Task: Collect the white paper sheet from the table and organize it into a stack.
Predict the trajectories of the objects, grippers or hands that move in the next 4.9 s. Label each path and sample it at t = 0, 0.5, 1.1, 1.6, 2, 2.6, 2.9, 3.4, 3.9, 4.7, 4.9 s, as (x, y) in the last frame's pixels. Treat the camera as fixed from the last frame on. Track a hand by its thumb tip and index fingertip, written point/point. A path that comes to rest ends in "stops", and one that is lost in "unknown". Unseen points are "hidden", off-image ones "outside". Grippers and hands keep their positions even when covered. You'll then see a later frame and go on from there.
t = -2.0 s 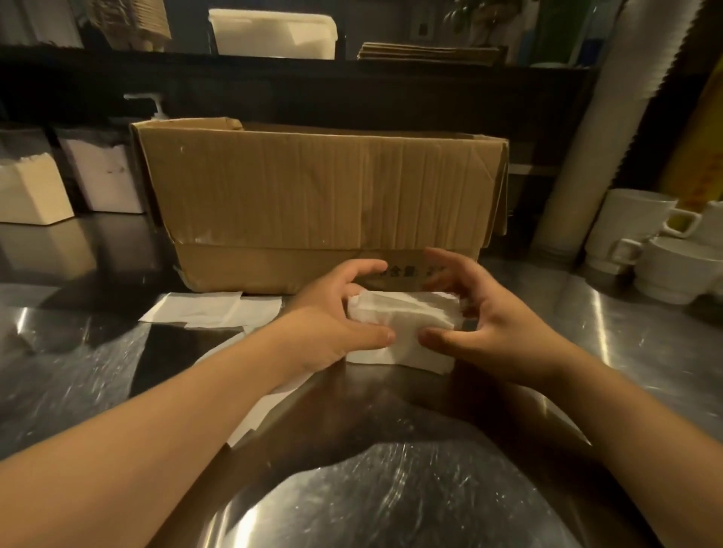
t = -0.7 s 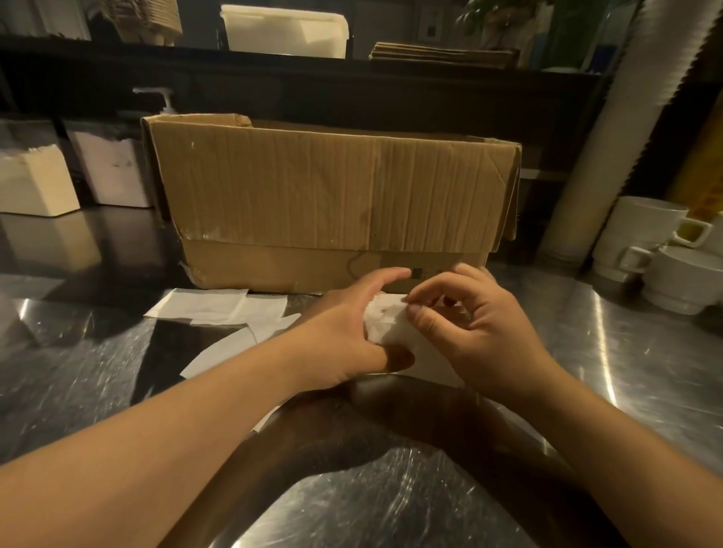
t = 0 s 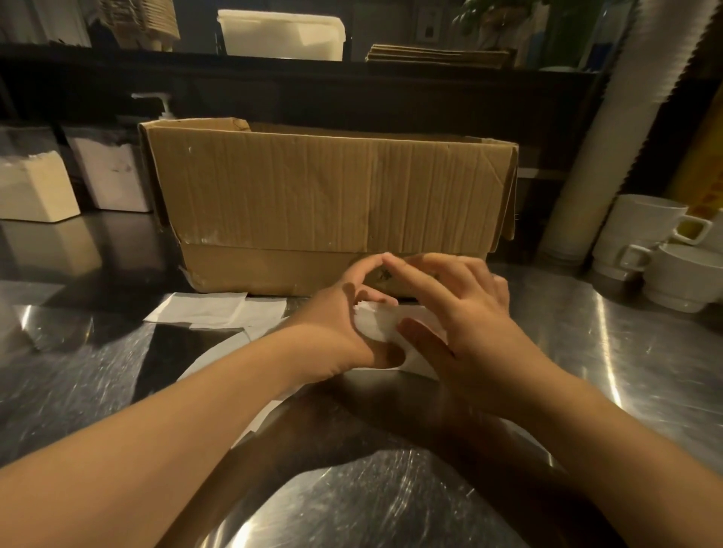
thick stack of white paper napkins: (398, 333) (397, 326) (391, 325) (387, 327) (391, 325) (394, 330) (393, 332) (402, 328) (403, 330) (415, 337) (412, 337)
left hand: (403, 359)/(388, 253) (397, 357)/(380, 253) (395, 363)/(379, 261) (393, 359)/(387, 262) (398, 362)/(391, 256) (401, 357)/(393, 255) (403, 356)/(396, 256) (400, 358)/(389, 256) (400, 340)/(402, 276) (408, 354)/(402, 274) (393, 353)/(397, 283)
right hand: (401, 321)/(387, 256) (397, 343)/(382, 293) (399, 339)/(377, 285) (395, 340)/(385, 298) (386, 338)/(384, 294) (399, 318)/(389, 293) (396, 324)/(388, 309) (416, 357)/(413, 305) (415, 350)/(414, 302) (409, 344)/(404, 296) (419, 357)/(425, 274)

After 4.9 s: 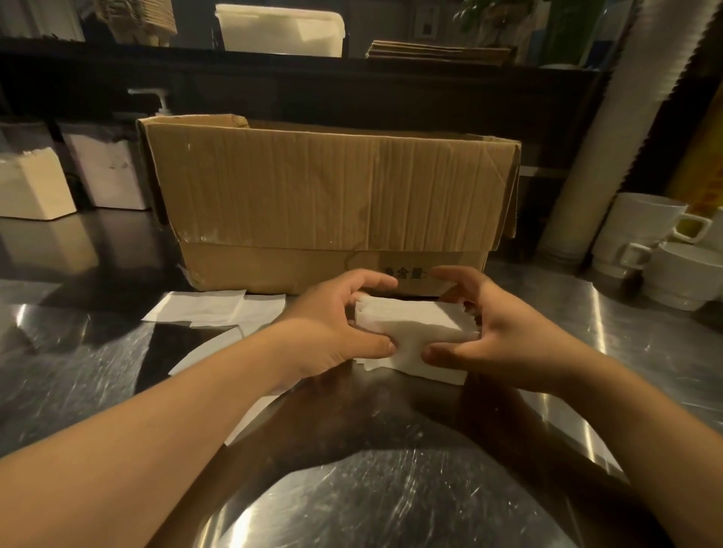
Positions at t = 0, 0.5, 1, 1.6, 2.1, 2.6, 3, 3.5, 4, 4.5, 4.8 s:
thick stack of white paper napkins: (415, 336) (409, 325) (408, 321) (410, 326) (410, 331) (406, 325) (403, 322) stops
left hand: (395, 352)/(399, 282) (398, 355)/(387, 265) (396, 347)/(389, 270) (407, 345)/(402, 294) (403, 348)/(403, 297) (398, 344)/(396, 280) (391, 344)/(390, 306) (387, 342)/(382, 305) (390, 340)/(384, 302) (393, 339)/(386, 303) (391, 341)/(391, 302)
right hand: (422, 356)/(427, 272) (416, 362)/(444, 261) (421, 347)/(427, 322) (423, 333)/(426, 302) (425, 351)/(422, 312) (420, 344)/(411, 266) (432, 339)/(430, 299) (431, 338)/(443, 305) (435, 327)/(438, 301) (436, 326)/(442, 298) (433, 326)/(443, 297)

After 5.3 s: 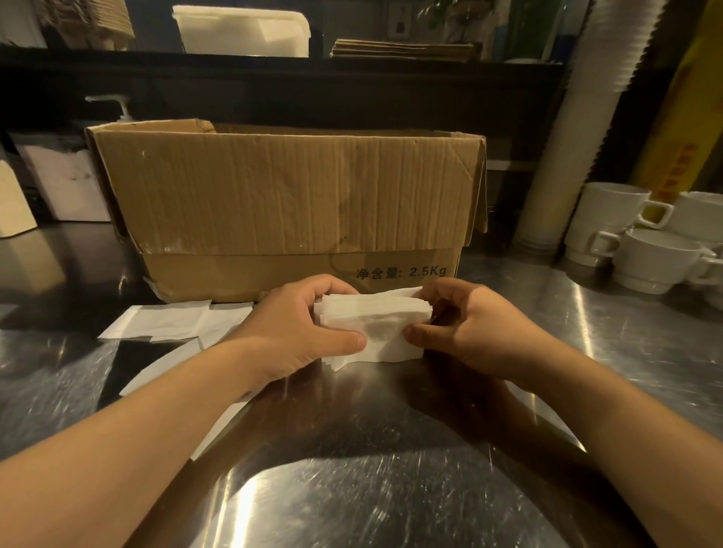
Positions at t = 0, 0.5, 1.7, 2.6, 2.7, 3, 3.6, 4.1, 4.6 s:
thick stack of white paper napkins: (374, 325) (376, 325) (385, 325) (384, 327) (385, 327) (384, 318) (379, 307) (367, 327) (367, 326)
left hand: (366, 346)/(364, 305) (369, 345)/(363, 310) (386, 356)/(371, 273) (366, 345)/(358, 316) (366, 349)/(358, 317) (381, 354)/(376, 311) (365, 340)/(358, 282) (366, 346)/(362, 313) (366, 349)/(362, 313)
right hand: (405, 330)/(406, 304) (405, 329)/(411, 297) (397, 346)/(395, 295) (406, 341)/(404, 304) (407, 342)/(405, 306) (410, 328)/(398, 288) (406, 328)/(406, 290) (404, 330)/(417, 302) (403, 334)/(410, 307)

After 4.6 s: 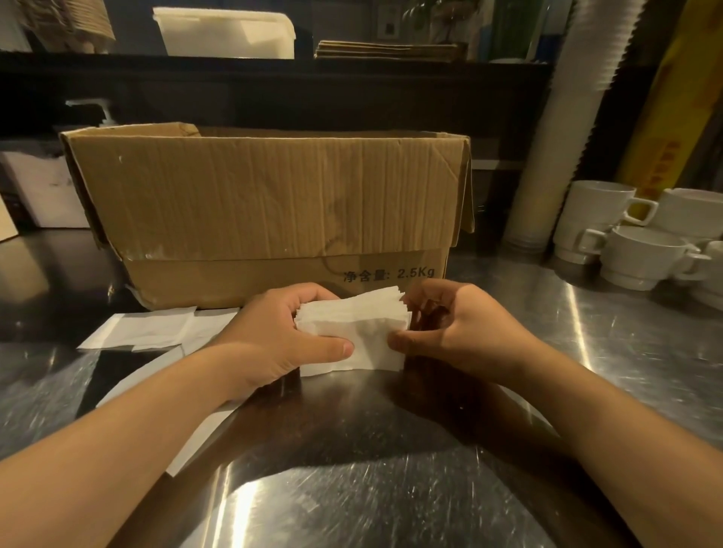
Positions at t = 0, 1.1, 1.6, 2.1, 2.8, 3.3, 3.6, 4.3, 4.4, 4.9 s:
left hand: (353, 354)/(349, 316) (356, 347)/(349, 313) (354, 348)/(348, 312) (353, 344)/(350, 309) (356, 350)/(351, 309) (352, 312)/(354, 299) (343, 296)/(351, 301) (351, 302)/(357, 305) (354, 324)/(359, 306) (362, 364)/(358, 304)
right hand: (390, 337)/(397, 309) (391, 332)/(399, 306) (397, 336)/(401, 313) (400, 327)/(410, 295) (391, 319)/(408, 298) (390, 331)/(393, 315) (392, 331)/(391, 313) (393, 322)/(392, 298) (393, 322)/(395, 301) (390, 328)/(397, 308)

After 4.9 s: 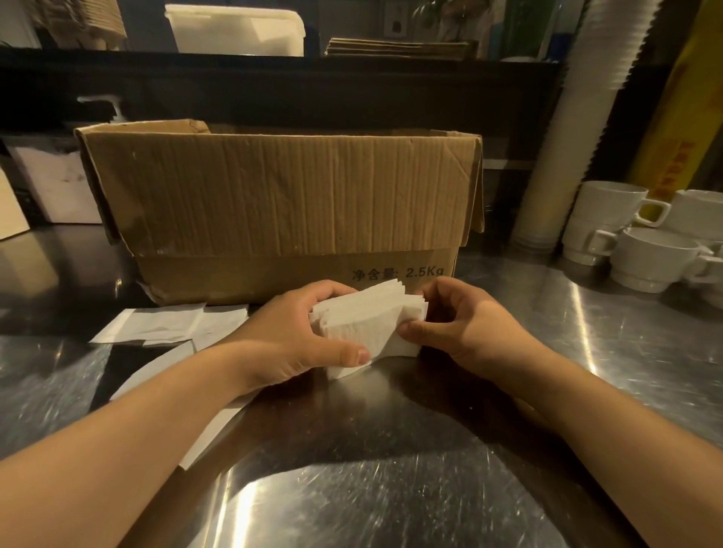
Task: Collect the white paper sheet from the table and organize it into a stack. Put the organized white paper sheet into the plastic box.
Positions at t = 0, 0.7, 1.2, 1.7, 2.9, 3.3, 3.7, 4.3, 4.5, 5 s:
thick stack of white paper napkins: (368, 324) (377, 324) (383, 319) (386, 318) outside outside outside outside (278, 13) (276, 22)
left hand: (372, 363)/(368, 302) (384, 377)/(368, 286) (374, 359)/(375, 298) (368, 341)/(366, 308) outside outside outside outside/(266, 3) (267, 3)/(258, 10) (263, 19)/(267, 23)
right hand: (399, 327)/(407, 307) (389, 353)/(393, 277) (386, 357)/(387, 306) (393, 337)/(390, 304) outside outside outside outside (284, 10)/(291, 13) (275, 12)/(274, 22)

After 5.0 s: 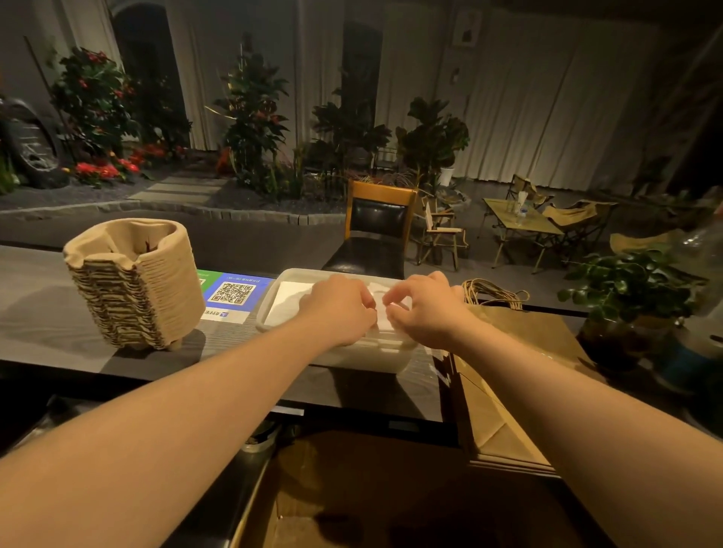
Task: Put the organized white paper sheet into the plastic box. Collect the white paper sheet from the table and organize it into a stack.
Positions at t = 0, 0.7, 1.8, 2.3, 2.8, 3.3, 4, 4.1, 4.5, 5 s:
thick stack of white paper napkins: (385, 307) (395, 327) hidden hidden hidden hidden hidden hidden hidden hidden
left hand: (372, 310)/(374, 308) (384, 338)/(384, 342) outside outside outside outside outside outside outside outside
right hand: (386, 299)/(382, 296) (412, 351)/(408, 363) outside outside outside outside outside outside outside outside

